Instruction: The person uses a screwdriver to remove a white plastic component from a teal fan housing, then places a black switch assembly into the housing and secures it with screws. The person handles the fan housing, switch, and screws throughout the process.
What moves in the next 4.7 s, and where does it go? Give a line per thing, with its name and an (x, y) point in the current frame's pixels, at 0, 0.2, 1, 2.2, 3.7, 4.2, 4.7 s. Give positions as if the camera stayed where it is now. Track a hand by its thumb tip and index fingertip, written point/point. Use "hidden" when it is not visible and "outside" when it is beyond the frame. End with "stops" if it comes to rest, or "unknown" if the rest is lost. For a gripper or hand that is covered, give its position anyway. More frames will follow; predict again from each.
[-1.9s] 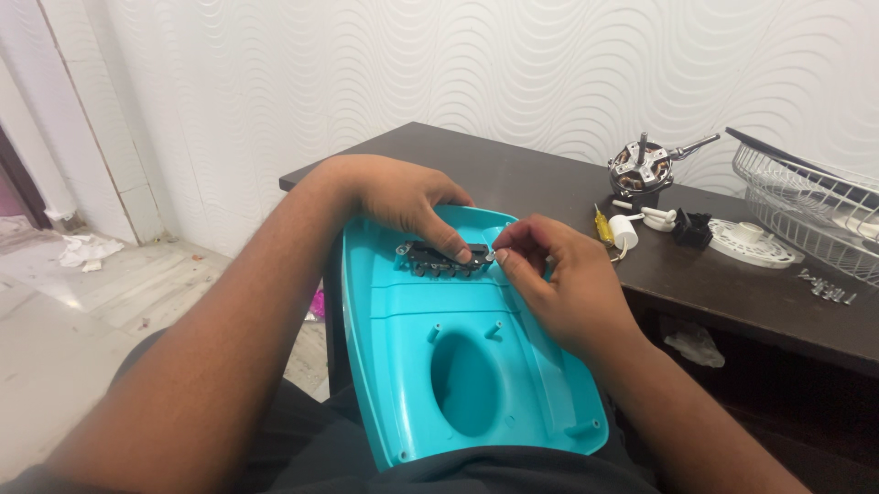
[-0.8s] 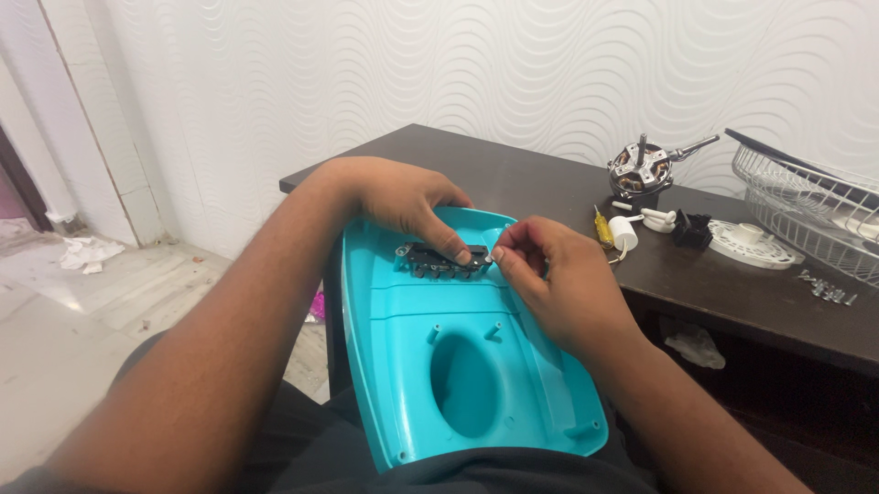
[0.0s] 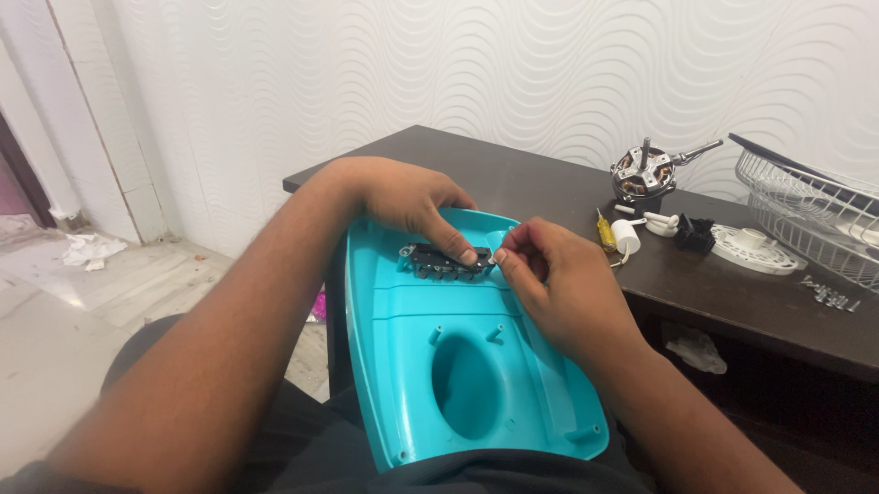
teal fan housing: (468, 342) (470, 342) (464, 338) (425, 329) (437, 330) (451, 325) (459, 327)
black switch assembly: (446, 262) (449, 263) (447, 263) (404, 254) (415, 256) (428, 256) (429, 252)
small metal screw: (494, 257) (497, 258) (495, 261) (453, 241) (464, 245) (474, 247) hidden
left hand: (471, 272)/(460, 218) (472, 274)/(465, 222) (475, 277)/(466, 216) (439, 261)/(427, 211) (450, 264)/(434, 210) (455, 265)/(442, 213) (435, 206)/(462, 183)
right hand: (502, 258)/(510, 254) (505, 260)/(507, 254) (688, 283)/(692, 290) (815, 310)/(822, 298) (821, 296)/(827, 296) (594, 247)/(595, 246) (388, 197)/(389, 177)

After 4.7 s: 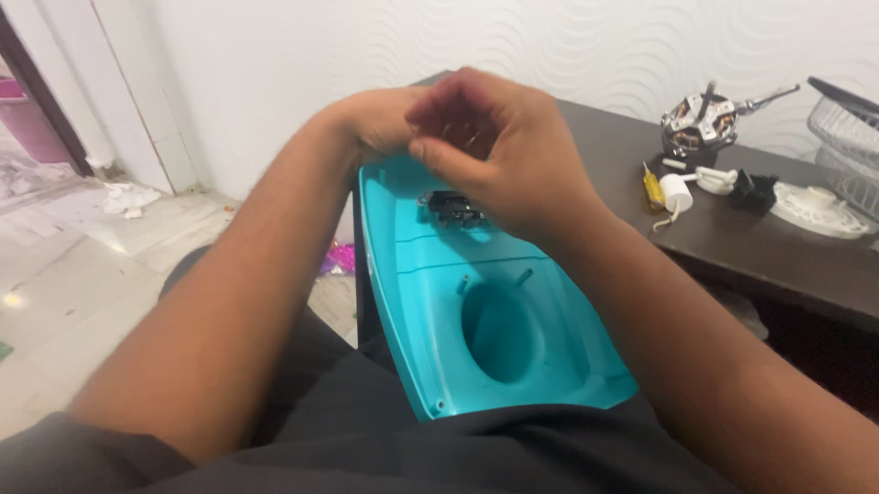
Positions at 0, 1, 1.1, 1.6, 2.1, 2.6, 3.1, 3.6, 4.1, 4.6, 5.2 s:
teal fan housing: (488, 288) (488, 304) (488, 304) stops
black switch assembly: (459, 209) (476, 215) (476, 215) (477, 219) (480, 220) stops
left hand: (468, 158)/(496, 135) (465, 201)/(505, 163) (467, 198)/(507, 163) (479, 195)/(506, 168) (475, 196)/(506, 172) (476, 194)/(507, 173) (477, 197)/(503, 173) (481, 193)/(505, 173) (485, 195)/(512, 168) (480, 192)/(505, 169) (481, 189)/(503, 166)
right hand: (420, 141)/(422, 120) (444, 220)/(438, 209) (443, 221)/(435, 211) (436, 228)/(428, 210) (442, 223)/(435, 210) (448, 223)/(442, 213) (437, 226)/(445, 216) (433, 227)/(447, 217) (570, 150)/(566, 125) (457, 216)/(450, 203) (434, 227)/(449, 216)

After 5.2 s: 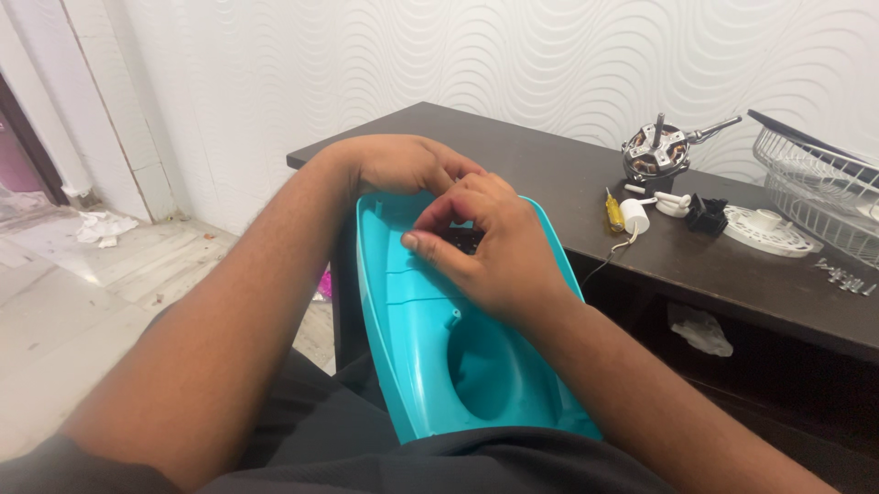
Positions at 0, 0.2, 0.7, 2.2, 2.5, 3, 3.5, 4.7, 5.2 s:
right hand: (411, 243)/(426, 232) (419, 242)/(423, 229) (422, 244)/(425, 233) (420, 245)/(430, 232) (419, 243)/(430, 236) (418, 242)/(431, 233) (415, 246)/(428, 238) (419, 244)/(431, 236) (429, 234)/(426, 225)

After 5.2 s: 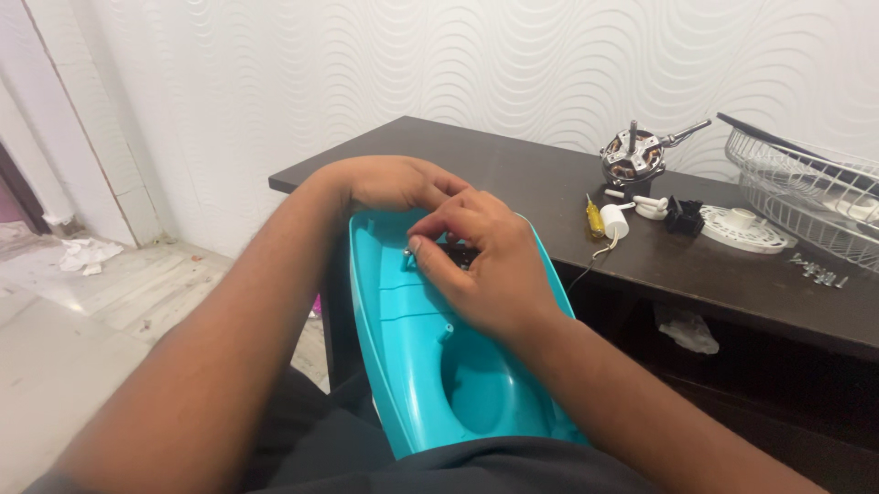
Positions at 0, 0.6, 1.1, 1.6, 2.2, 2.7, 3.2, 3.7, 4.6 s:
teal fan housing: (463, 333) (464, 337) (461, 336) (462, 338) (464, 337) (466, 333) (418, 311) (450, 331) (454, 338)
black switch assembly: (455, 255) (444, 260) (437, 262) (442, 262) (443, 263) (450, 258) (382, 243) (426, 253) (430, 261)
small metal screw: hidden hidden hidden hidden hidden hidden (430, 223) (473, 244) (477, 254)
small metal screw: (408, 251) (411, 252) (407, 254) (406, 253) (410, 253) (409, 248) (334, 250) (380, 246) (386, 251)
yellow screwdriver: (593, 217) (593, 217) (593, 217) (593, 217) (593, 217) (593, 217) (597, 218) (604, 232) (519, 155)
left hand: (456, 219)/(473, 201) (457, 209)/(468, 193) (454, 206)/(470, 199) (450, 217)/(475, 209) (453, 210)/(473, 197) (470, 212)/(466, 194) (407, 232)/(404, 190) (447, 255)/(446, 202) (452, 263)/(453, 223)
right hand: (418, 248)/(416, 239) (436, 222)/(421, 204) (458, 220)/(421, 183) (477, 242)/(424, 179) (460, 229)/(433, 186) (483, 181)/(461, 165) (594, 230)/(612, 214) (607, 251)/(634, 249) (505, 140)/(548, 93)

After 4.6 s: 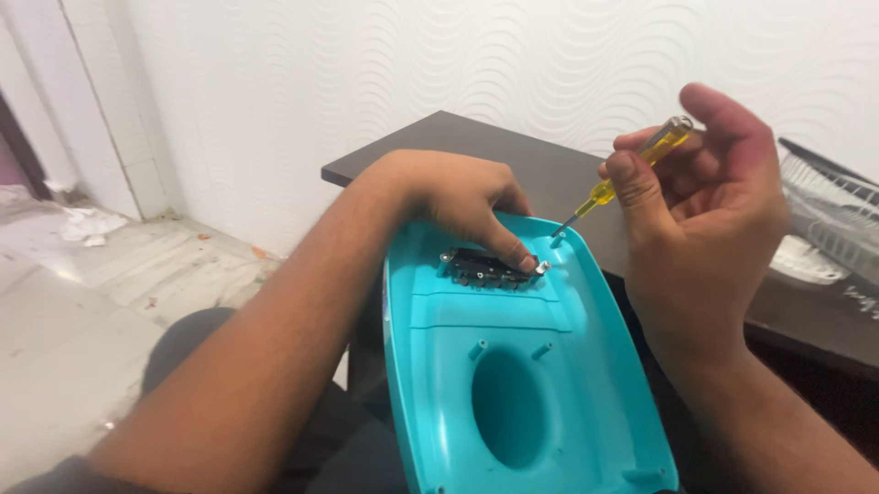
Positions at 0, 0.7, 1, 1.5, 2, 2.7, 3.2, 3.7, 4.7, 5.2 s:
teal fan housing: (515, 354) (511, 338) (506, 336) (512, 336) (511, 339) (521, 338) (534, 341) stops
black switch assembly: (492, 270) (483, 258) (478, 258) (483, 261) (482, 262) (500, 257) (517, 266) stops
small metal screw: (544, 266) (536, 250) (530, 251) (534, 254) (532, 256) (549, 256) (564, 269) stops
small metal screw: (445, 257) hidden hidden hidden hidden (453, 241) (471, 247) stops
yellow screwdriver: (629, 169) (625, 197) (617, 201) (566, 175) (582, 188) (594, 190) (597, 197) (619, 200) (633, 214) (620, 201)
left hand: (523, 276)/(514, 230) (522, 262)/(517, 203) (524, 267)/(542, 199) (525, 269)/(541, 202) (526, 269)/(545, 205) (497, 260)/(553, 203) (511, 262)/(556, 220) (508, 259)/(546, 220) stops
right hand: (617, 152)/(673, 102) (651, 187)/(659, 151) (645, 193)/(650, 146) (565, 160)/(575, 117) (577, 152)/(588, 119) (604, 155)/(597, 126) (607, 176)/(602, 135) (641, 179)/(630, 132) (618, 180)/(633, 168) (633, 184)/(606, 152)

